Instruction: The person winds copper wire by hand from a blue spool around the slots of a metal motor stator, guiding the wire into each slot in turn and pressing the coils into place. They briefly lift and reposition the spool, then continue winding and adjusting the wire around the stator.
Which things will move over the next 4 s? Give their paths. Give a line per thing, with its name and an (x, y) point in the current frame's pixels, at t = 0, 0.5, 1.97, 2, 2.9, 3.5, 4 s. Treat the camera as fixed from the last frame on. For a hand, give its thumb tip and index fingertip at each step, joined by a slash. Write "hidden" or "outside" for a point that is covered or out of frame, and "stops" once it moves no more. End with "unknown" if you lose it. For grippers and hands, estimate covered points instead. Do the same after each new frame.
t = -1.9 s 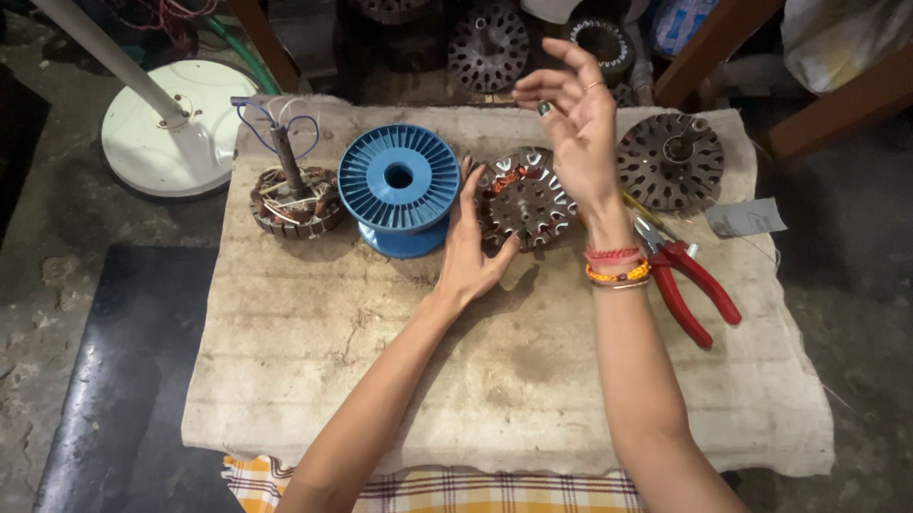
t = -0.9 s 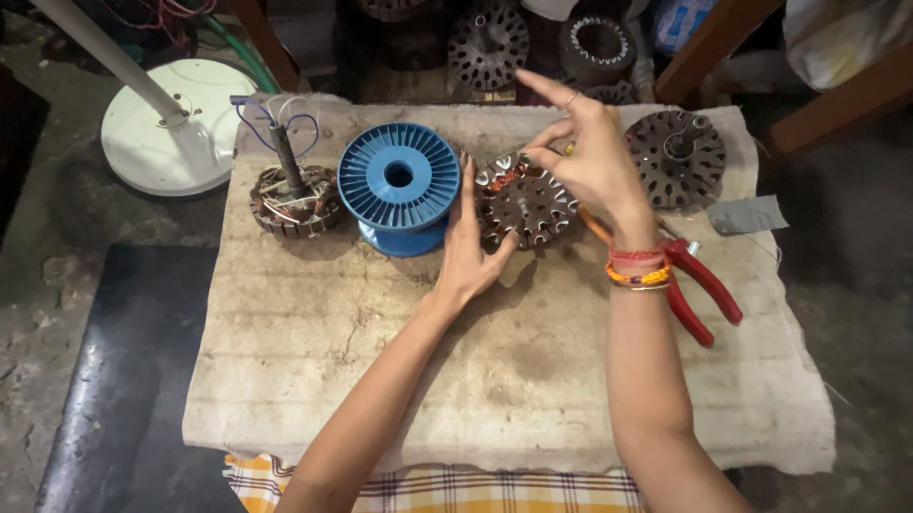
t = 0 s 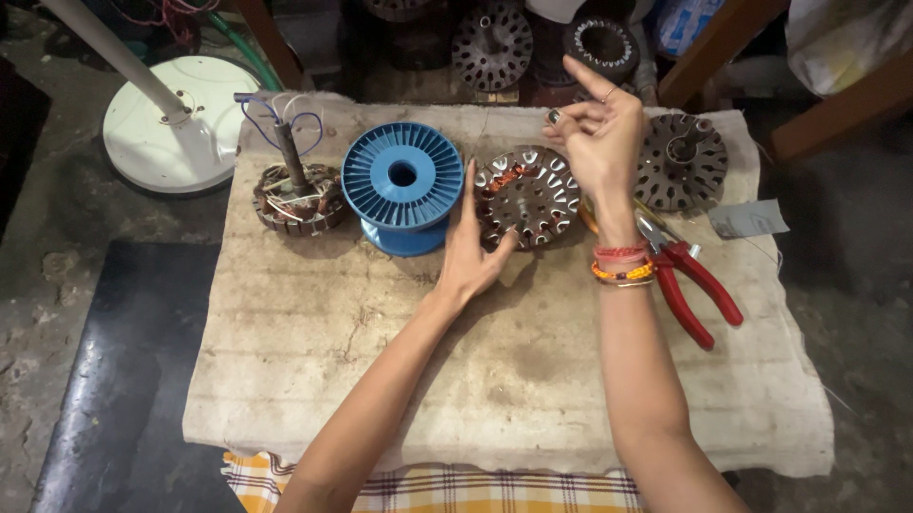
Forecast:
thin copper wire: (542, 124) (528, 106) (558, 151) (558, 151) (563, 139) (541, 122) (542, 122)
left hand: (512, 233)/(465, 157) (519, 238)/(464, 173) (503, 221)/(472, 171) (503, 218)/(473, 169) (489, 207)/(465, 167) stops
right hand: (565, 119)/(573, 55) (547, 92)/(561, 46) (568, 147)/(559, 79) (570, 146)/(563, 77) (579, 131)/(581, 73) (561, 119)/(562, 65) (562, 115)/(563, 77)

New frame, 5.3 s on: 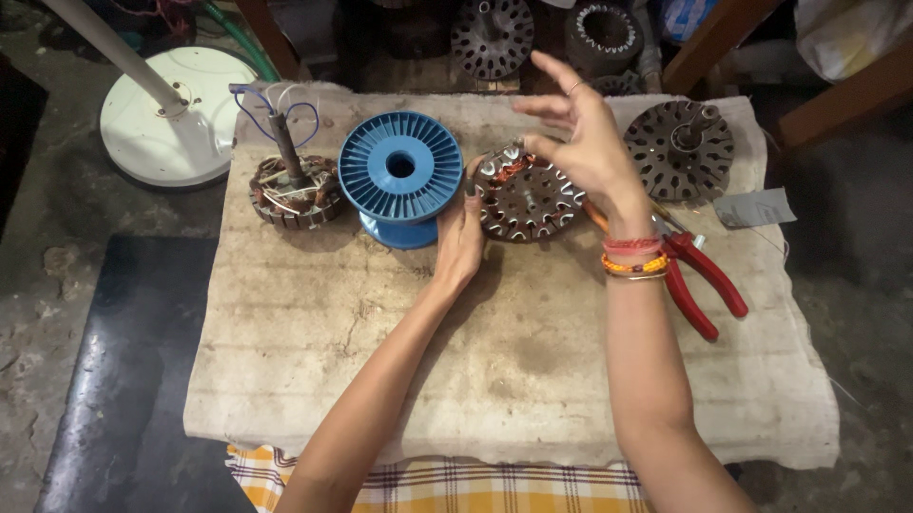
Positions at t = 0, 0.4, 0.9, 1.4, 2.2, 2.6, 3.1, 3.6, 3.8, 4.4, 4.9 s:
thin copper wire: (516, 140) (517, 138) (566, 138) (553, 105) (555, 109) (563, 97) (526, 102) (525, 108) (540, 112) (519, 129) (540, 130)
right hand: (517, 139)/(531, 44) (526, 145)/(515, 72) (586, 139)/(578, 79) (574, 114)/(579, 69) (578, 112)/(588, 71) (592, 87)/(608, 56) (553, 98)/(559, 34) (545, 96)/(548, 31) (557, 103)/(576, 24) (531, 125)/(525, 63) (558, 119)/(555, 42)

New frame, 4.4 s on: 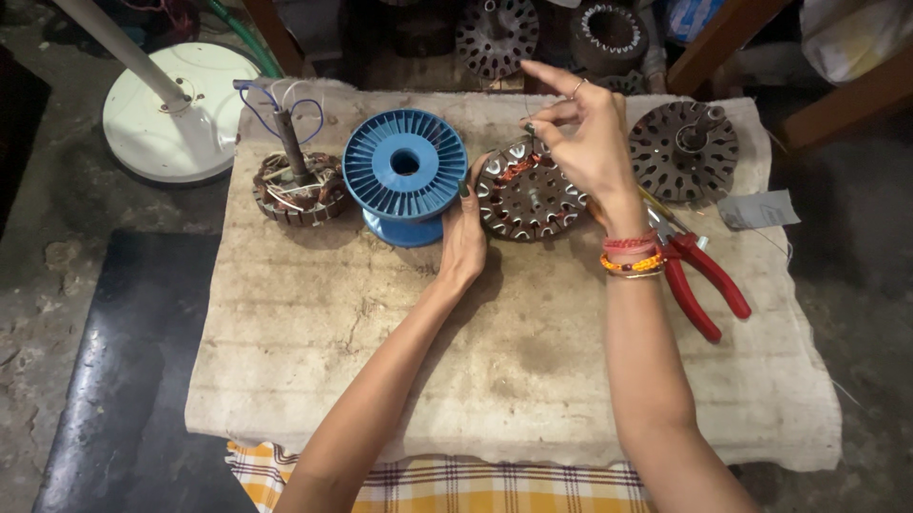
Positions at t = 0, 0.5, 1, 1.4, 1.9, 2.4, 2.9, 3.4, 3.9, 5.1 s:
thin copper wire: (522, 128) (544, 130) (569, 103) (478, 88) (556, 97) (556, 98) (564, 96) (571, 96) (577, 97) (507, 102)
right hand: (535, 124)/(530, 62) (562, 119)/(560, 41) (595, 103)/(603, 28) (556, 99)/(571, 25) (575, 88)/(594, 29) (577, 88)/(589, 39) (587, 84)/(603, 40) (599, 85)/(616, 39) (596, 100)/(645, 30) (526, 95)/(557, 22)

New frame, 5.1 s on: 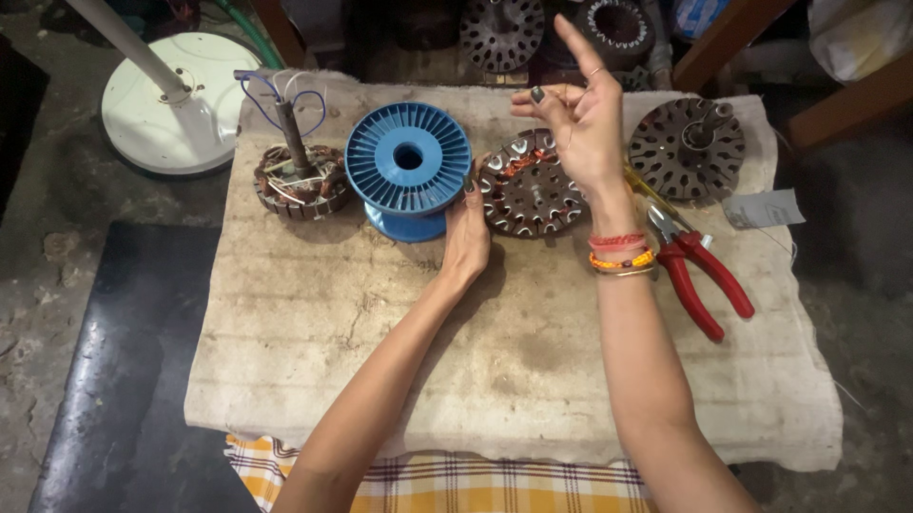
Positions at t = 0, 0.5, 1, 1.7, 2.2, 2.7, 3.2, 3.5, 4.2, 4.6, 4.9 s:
thin copper wire: (511, 97) (554, 83) (577, 88) (599, 96) (566, 129) (467, 73) (557, 86) (569, 86) (552, 143) (574, 123) (561, 97)
right hand: (530, 89)/(563, 16) (583, 72)/outside (598, 81)/outside (622, 92)/(701, 9) (582, 132)/(579, 120) (545, 106)/(536, 95) (575, 77)/(560, 68) (588, 82)/(578, 56) (559, 149)/(559, 135) (586, 109)/(587, 108) (589, 88)/(581, 86)

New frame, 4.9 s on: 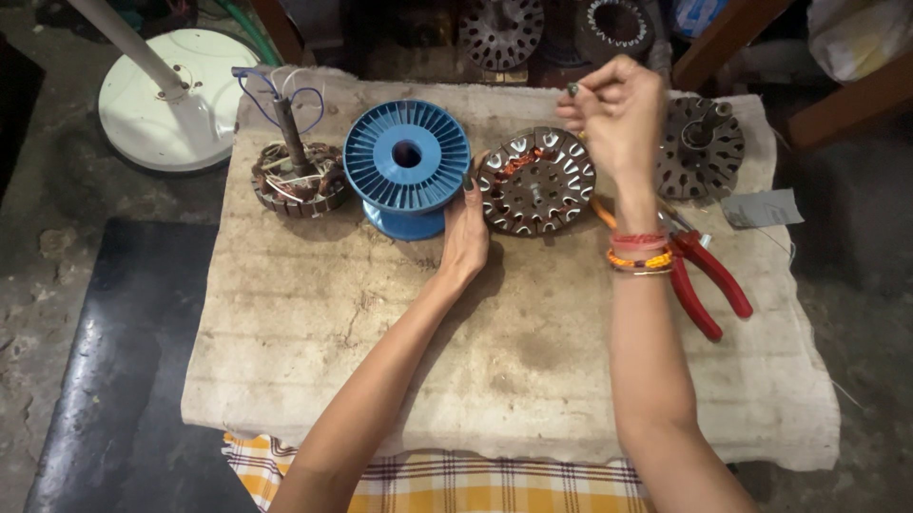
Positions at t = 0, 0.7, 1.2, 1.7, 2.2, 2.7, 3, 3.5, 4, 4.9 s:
thin copper wire: (561, 95) (524, 126) (540, 132) (565, 109) (530, 85) (511, 113) (517, 112) (574, 120) (547, 93) (547, 89)
right hand: (588, 86)/(580, 85) (531, 136)/(534, 92) (549, 132)/(540, 117) (585, 102)/(574, 93) (558, 70)/(552, 69) (525, 119)/(532, 63) (534, 146)/(531, 123) (590, 112)/(580, 108) (566, 83)/(556, 78) (566, 83)/(557, 75)

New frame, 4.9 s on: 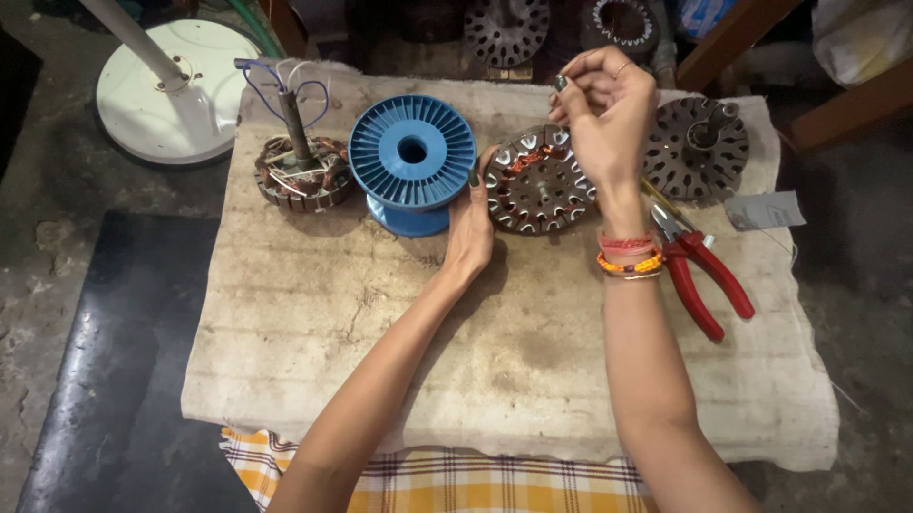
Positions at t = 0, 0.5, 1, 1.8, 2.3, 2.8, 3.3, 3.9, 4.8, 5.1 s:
thin copper wire: (551, 87) (582, 76) (495, 101) (566, 129) (563, 99) (510, 107) (518, 130) (519, 119) (559, 92) (587, 68)
right hand: (570, 82)/(561, 74) (595, 67)/(592, 59) (499, 91)/(500, 86) (580, 122)/(574, 111) (580, 104)/(569, 79) (524, 107)/(519, 79) (525, 137)/(529, 114) (532, 110)/(528, 100) (576, 88)/(560, 83) (606, 61)/(590, 59)

